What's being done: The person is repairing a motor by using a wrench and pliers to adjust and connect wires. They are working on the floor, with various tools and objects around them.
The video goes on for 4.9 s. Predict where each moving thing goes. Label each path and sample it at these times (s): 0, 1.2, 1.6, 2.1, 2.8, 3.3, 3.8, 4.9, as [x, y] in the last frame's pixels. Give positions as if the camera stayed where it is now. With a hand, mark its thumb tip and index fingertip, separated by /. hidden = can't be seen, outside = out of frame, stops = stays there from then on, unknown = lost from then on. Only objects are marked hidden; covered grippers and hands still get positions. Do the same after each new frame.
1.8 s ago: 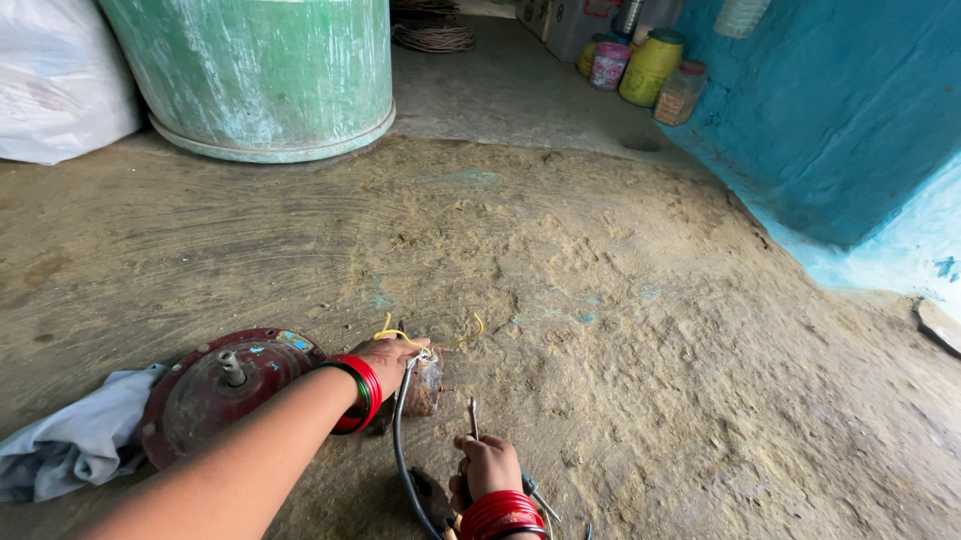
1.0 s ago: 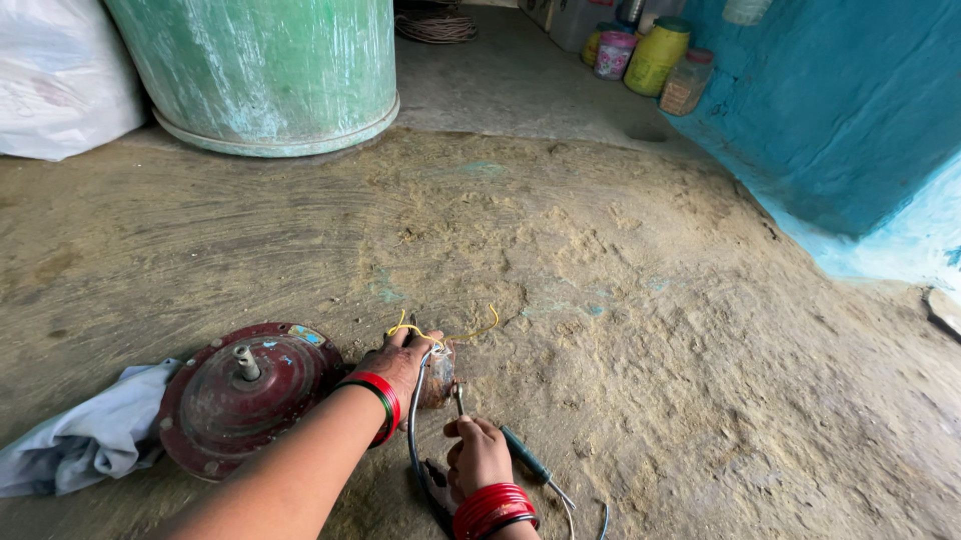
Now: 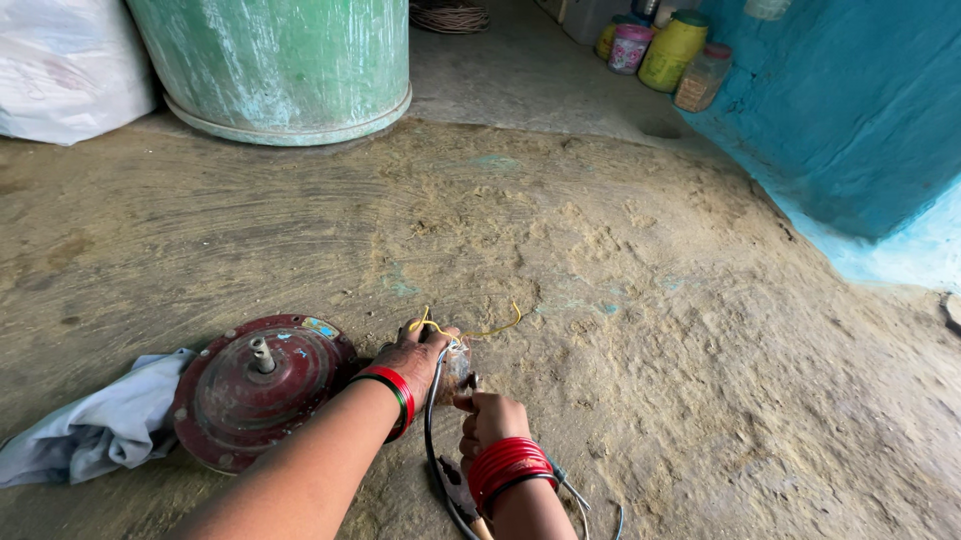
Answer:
left hand: [452, 338]/[421, 320] [445, 332]/[425, 321] [422, 381]/[459, 324] [447, 342]/[432, 328] [424, 377]/[454, 334] [414, 383]/[452, 334] stops
right hand: [481, 397]/[459, 401] [480, 401]/[464, 430] [476, 410]/[457, 415] [485, 406]/[458, 413] [478, 400]/[459, 399] [475, 395]/[452, 405] [479, 404]/[463, 414] [488, 413]/[473, 410]

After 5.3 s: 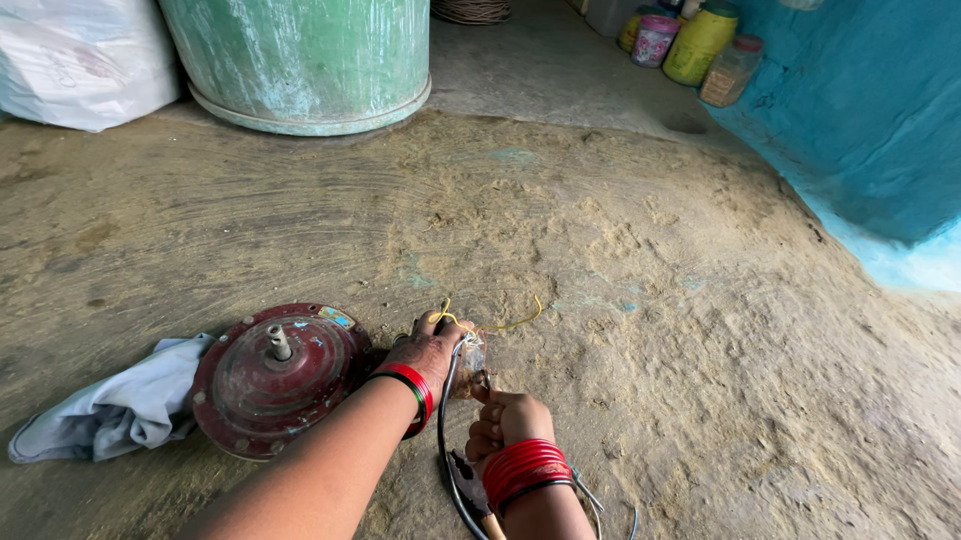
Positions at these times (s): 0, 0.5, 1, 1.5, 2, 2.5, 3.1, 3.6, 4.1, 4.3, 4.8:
small steel wrench: [485, 386] [484, 386] [489, 392] [508, 386] [490, 387] stops
right hand: [494, 390]/[480, 387] [491, 396]/[471, 395] [492, 400]/[483, 399] [520, 390]/[508, 413] [502, 391]/[497, 411] [495, 391]/[480, 417] [493, 390]/[493, 405] [489, 395]/[484, 412] [493, 388]/[489, 408] [496, 391]/[489, 414] [498, 393]/[485, 416]

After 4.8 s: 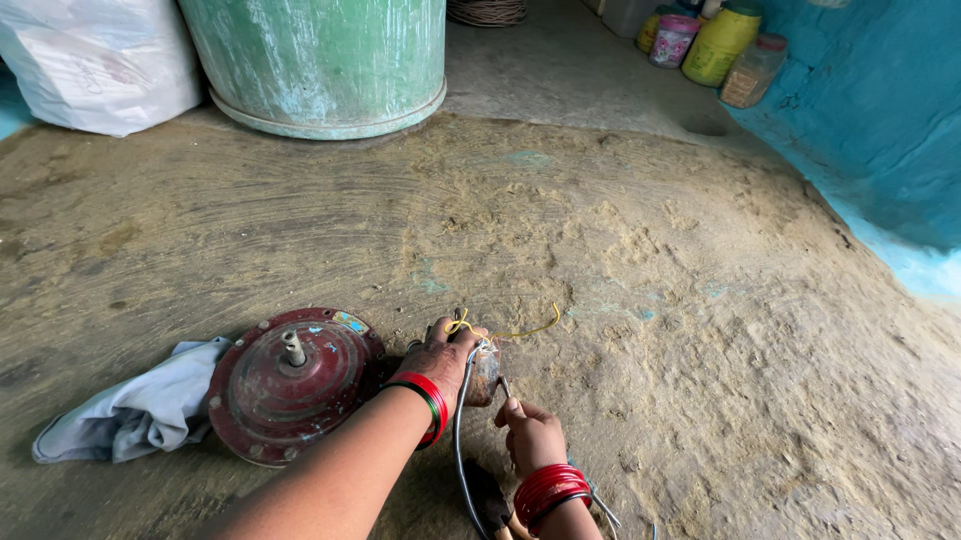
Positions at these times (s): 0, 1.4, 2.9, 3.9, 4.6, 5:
small steel wrench: [506, 391] [524, 377] [516, 408] [507, 442] [507, 403] [510, 403]
right hand: [512, 400]/[499, 424] [528, 397]/[516, 406] [514, 417]/[514, 431] [512, 459]/[523, 468] [518, 410]/[513, 447] [520, 410]/[526, 442]

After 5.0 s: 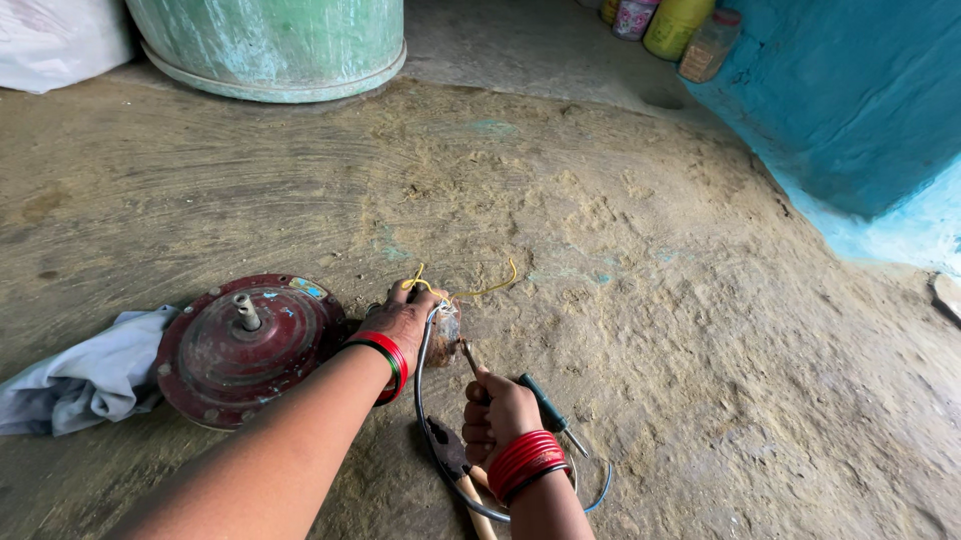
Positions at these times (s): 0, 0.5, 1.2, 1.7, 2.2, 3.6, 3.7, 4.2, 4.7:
small steel wrench: [471, 361] [466, 354] [467, 370] [521, 396] [517, 408] stops
pliers with tan handles: [463, 474] [463, 474] [463, 474] [463, 474] [463, 474] [472, 472] [470, 470] [488, 421] [480, 370]
grey cable with blue and white wires: [438, 459] [438, 459] [438, 459] [438, 459] [444, 436] [279, 387] [292, 371] [254, 384] [211, 362]
left hand: [408, 340]/[441, 297] [408, 344]/[440, 296] [422, 332]/[444, 295] [384, 366]/[413, 285] [448, 397]/[454, 400] [312, 458]/[326, 382] [308, 482]/[348, 451] [295, 418]/[335, 356] [272, 327]/[276, 268]
right hand: [482, 368]/[488, 397] [472, 358]/[470, 379] [469, 382]/[474, 408] [527, 419]/[543, 398] [488, 491]/[546, 451] [482, 498]/[501, 484] [483, 491]/[496, 483] [513, 440]/[496, 457] [508, 457]/[483, 387]

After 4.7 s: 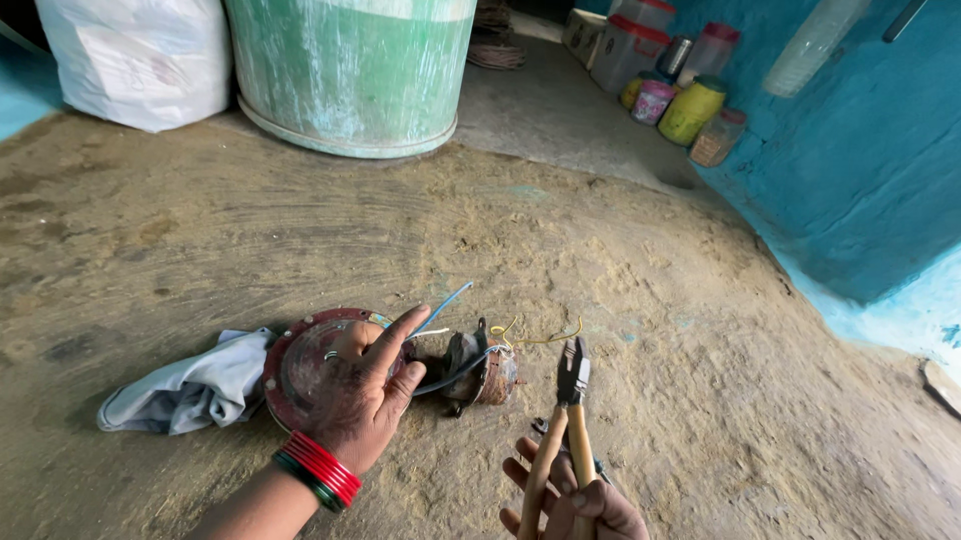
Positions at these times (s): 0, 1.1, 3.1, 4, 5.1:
pliers with tan handles: [568, 417] [500, 448] hidden [577, 425] [515, 392]
grey cable with blue and white wires: [420, 390] [404, 423] [390, 435] [375, 430] [393, 428]
left hand: [408, 366]/[421, 320] [415, 351]/[410, 370] [413, 360]/[391, 389] [339, 300]/[335, 335] [402, 340]/[397, 339]
right hand: [583, 496]/[555, 433] [520, 520]/[491, 487] unknown

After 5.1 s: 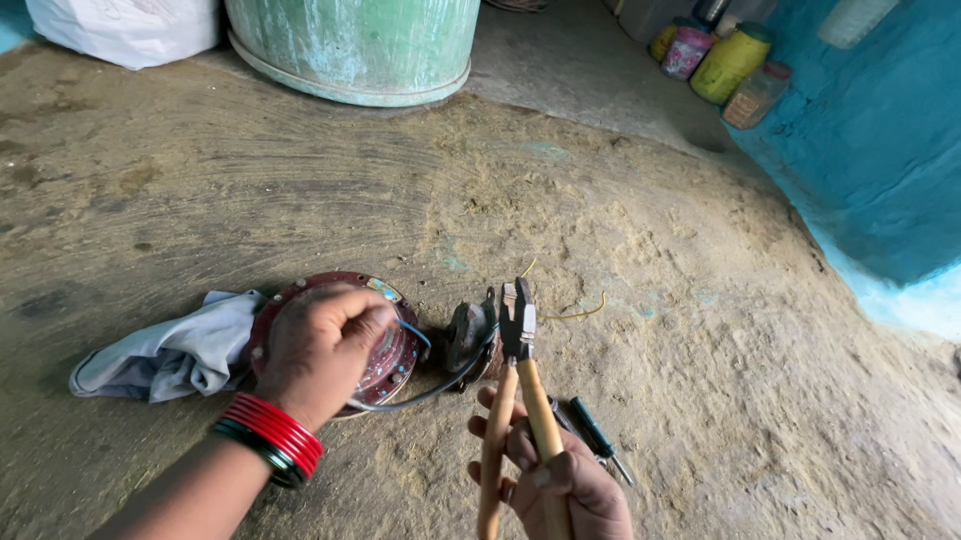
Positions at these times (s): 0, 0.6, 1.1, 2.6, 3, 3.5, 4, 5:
pliers with tan handles: [520, 372] [448, 415] [447, 413] [456, 427] [462, 419] [559, 380] [456, 429] [475, 429]
grey cable with blue and white wires: [375, 408] [362, 407] [364, 411] [361, 421] [361, 422] [360, 403] stops
left hand: [387, 306]/[382, 304] [372, 301]/[366, 298] [368, 297]/[368, 296] [367, 319]/[362, 320] [365, 319]/[364, 322] [354, 293]/[352, 297] [372, 307]/[371, 303] [365, 299]/[361, 297]
right hand: [549, 481]/[498, 394] [479, 486]/[451, 468] [479, 497]/[463, 494] [509, 502]/[466, 471] [502, 481]/[489, 445] [594, 463]/[564, 456] [459, 474]/[420, 458] [501, 487]/[462, 459]

